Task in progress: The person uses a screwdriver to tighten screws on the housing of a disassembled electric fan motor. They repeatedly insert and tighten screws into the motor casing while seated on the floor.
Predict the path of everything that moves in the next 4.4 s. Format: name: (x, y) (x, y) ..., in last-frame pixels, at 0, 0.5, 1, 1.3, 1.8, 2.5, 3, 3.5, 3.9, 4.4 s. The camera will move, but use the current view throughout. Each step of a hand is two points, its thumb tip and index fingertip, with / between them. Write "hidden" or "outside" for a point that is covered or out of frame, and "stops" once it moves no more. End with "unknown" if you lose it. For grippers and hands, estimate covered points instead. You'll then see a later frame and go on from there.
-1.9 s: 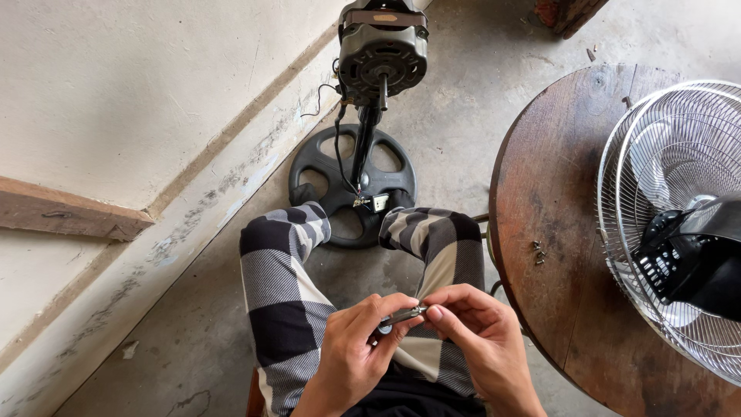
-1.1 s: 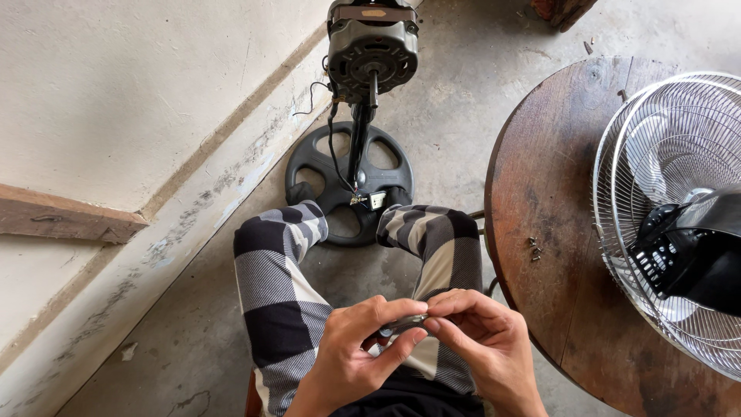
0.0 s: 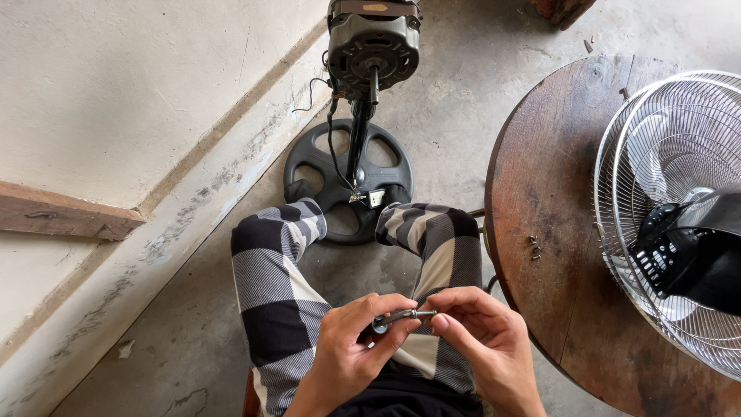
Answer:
left hand: (415, 324)/(411, 303) (417, 324)/(411, 301) (411, 318)/(406, 299) (417, 321)/(405, 296) (411, 316)/(404, 297) (406, 309)/(396, 299) (407, 314)/(400, 301) (407, 312)/(398, 297) (412, 320)/(403, 300) (408, 313)/(402, 299)
right hand: (439, 318)/(434, 302) (434, 317)/(434, 297) (433, 308)/(422, 297) (434, 312)/(429, 300) (432, 316)/(428, 301) (423, 317)/(433, 293) (424, 320)/(431, 298) (422, 324)/(425, 291) (431, 310)/(428, 296) (424, 320)/(431, 304)

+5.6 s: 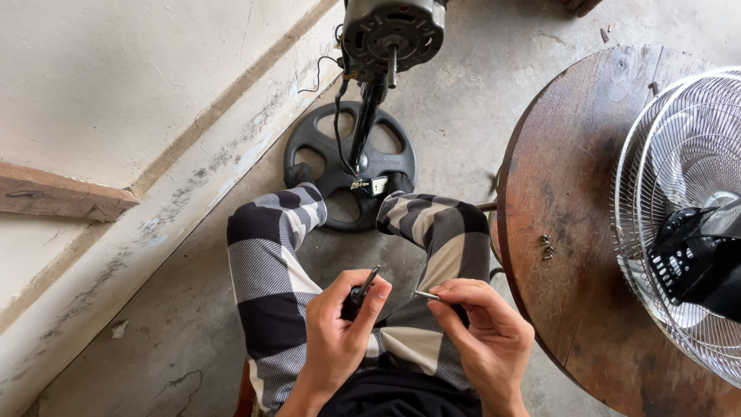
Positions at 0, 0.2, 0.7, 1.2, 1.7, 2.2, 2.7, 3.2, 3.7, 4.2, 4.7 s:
black-handled screwdriver: (358, 297) (342, 279) (284, 130) (288, 2) (295, 25) (288, 53) (295, 76) (328, 113) (346, 131) (312, 90) (298, 61)
long silver screw: (427, 295) (429, 280) (422, 214) (399, 114) (376, 76) (365, 73) (385, 67) (416, 44) (415, 25) (423, 48) (396, 54)
gray metal fan motor: (394, 28) (394, 28) (394, 28) (395, 25) (390, 45) (382, 56) (377, 55) (387, 65) (385, 71) (379, 50) (387, 45)
left hand: (385, 287)/(382, 288) (369, 270)/(369, 268) (304, 119)/(311, 117) outside/(317, 6) (319, 11)/(325, 13) (318, 45)/(311, 31) (325, 67)/(318, 47) (355, 101)/(343, 97) (372, 120)/(358, 122) (341, 80)/(342, 76) (331, 57)/(326, 42)
right hand: (436, 308)/(444, 291) (438, 293)/(442, 273) (427, 232)/(433, 215) (403, 131)/(414, 110) (385, 93)/(392, 74) (382, 80)/(389, 60) (398, 72)/(402, 55) (426, 51)/(431, 34) (426, 29)/(429, 16) (434, 56)/(442, 38) (408, 61)/(412, 43)

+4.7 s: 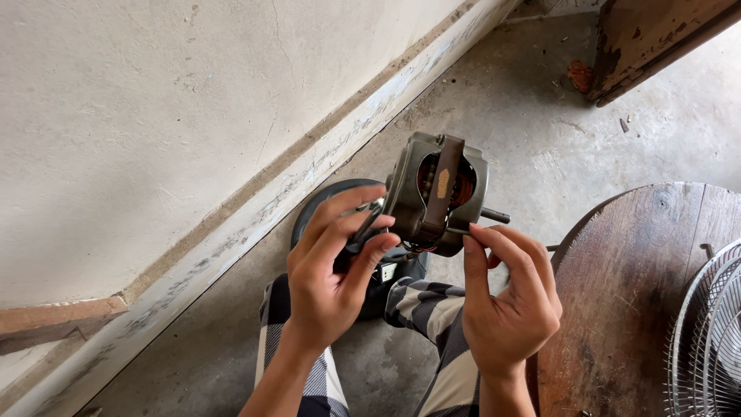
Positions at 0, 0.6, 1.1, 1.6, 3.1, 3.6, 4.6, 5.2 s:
black-handled screwdriver: (354, 241) (379, 257) (386, 280) (392, 285) (389, 266) (403, 265) (399, 254) (397, 254)
long silver screw: (459, 231) (461, 230) (470, 242) (472, 237) hidden hidden hidden hidden
left hand: (391, 240)/(386, 222) (417, 246)/(407, 224) (418, 260)/(415, 236) (421, 261)/(417, 239) (418, 245)/(422, 212) (428, 247)/(434, 216) (425, 244)/(421, 218) (423, 246)/(424, 225)
right hand: (470, 238)/(479, 227) (464, 243)/(478, 228) (474, 252)/(489, 239) (474, 249)/(488, 235) (459, 244)/(475, 234) (456, 245)/(470, 232) stops

